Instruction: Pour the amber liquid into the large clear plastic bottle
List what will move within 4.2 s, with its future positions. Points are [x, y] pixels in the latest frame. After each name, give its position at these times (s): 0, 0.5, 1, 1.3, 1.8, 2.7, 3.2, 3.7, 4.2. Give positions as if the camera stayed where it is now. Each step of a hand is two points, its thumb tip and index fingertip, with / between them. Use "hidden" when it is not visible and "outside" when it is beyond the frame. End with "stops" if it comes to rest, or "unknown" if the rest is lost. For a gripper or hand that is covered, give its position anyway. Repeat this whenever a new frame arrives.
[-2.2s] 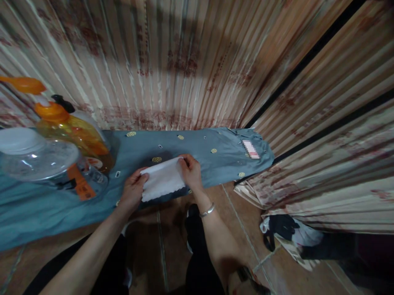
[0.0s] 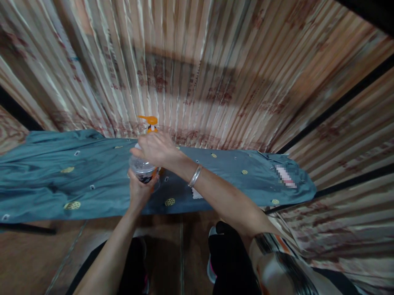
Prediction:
white bottle cap: [139, 147] [139, 148] [138, 148] [137, 148] [138, 148] [139, 149] [192, 169] [242, 188] [243, 188]
right hand: [132, 147]/[141, 147] [128, 151]/[140, 144] [135, 149]/[135, 144] [135, 151]/[135, 145] [131, 149]/[134, 145] [146, 143]/[134, 146] [186, 165]/[190, 161] [237, 182]/[244, 185] [240, 187]/[243, 183]

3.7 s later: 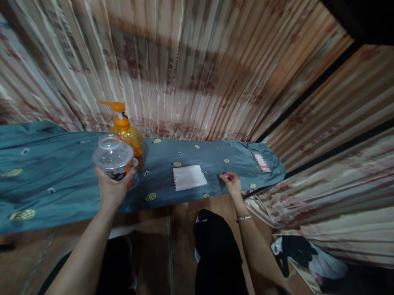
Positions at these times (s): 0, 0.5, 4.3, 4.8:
amber soap bottle: [130, 143] [130, 143] [165, 163] [163, 162]
orange pump dispenser: [119, 115] [119, 115] [171, 138] [168, 138]
left hand: [134, 170]/[108, 164] [133, 171]/[107, 163] [173, 176]/[156, 160] [173, 176]/[156, 160]
right hand: [218, 172]/[225, 174] [222, 176]/[225, 172] [155, 150]/[166, 144] [155, 150]/[161, 144]

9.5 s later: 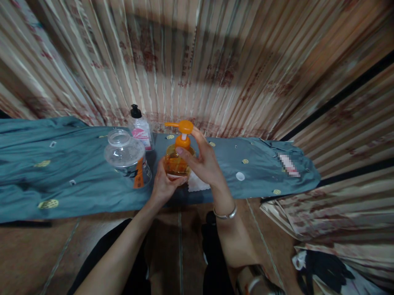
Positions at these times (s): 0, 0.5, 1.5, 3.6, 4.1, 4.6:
orange pump dispenser: [184, 134] [184, 134] [183, 136] [195, 129] [311, 101] hidden
right hand: [170, 149]/[178, 134] [169, 151]/[178, 135] [169, 150]/[176, 136] [177, 142]/[183, 133] [295, 104]/[284, 104] unknown

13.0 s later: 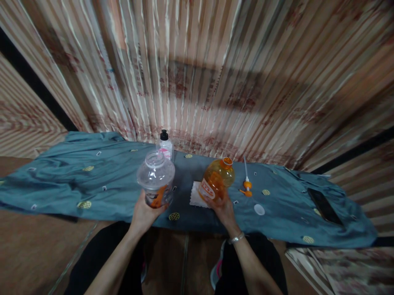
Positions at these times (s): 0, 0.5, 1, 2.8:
large clear plastic bottle: [157, 181] [168, 186] [176, 185] [170, 184]
left hand: [167, 202]/[154, 192] [176, 212]/[165, 198] unknown
right hand: [204, 195]/[211, 182] [196, 215]/[214, 186] [152, 201]/[174, 171] [206, 182]/[216, 173]

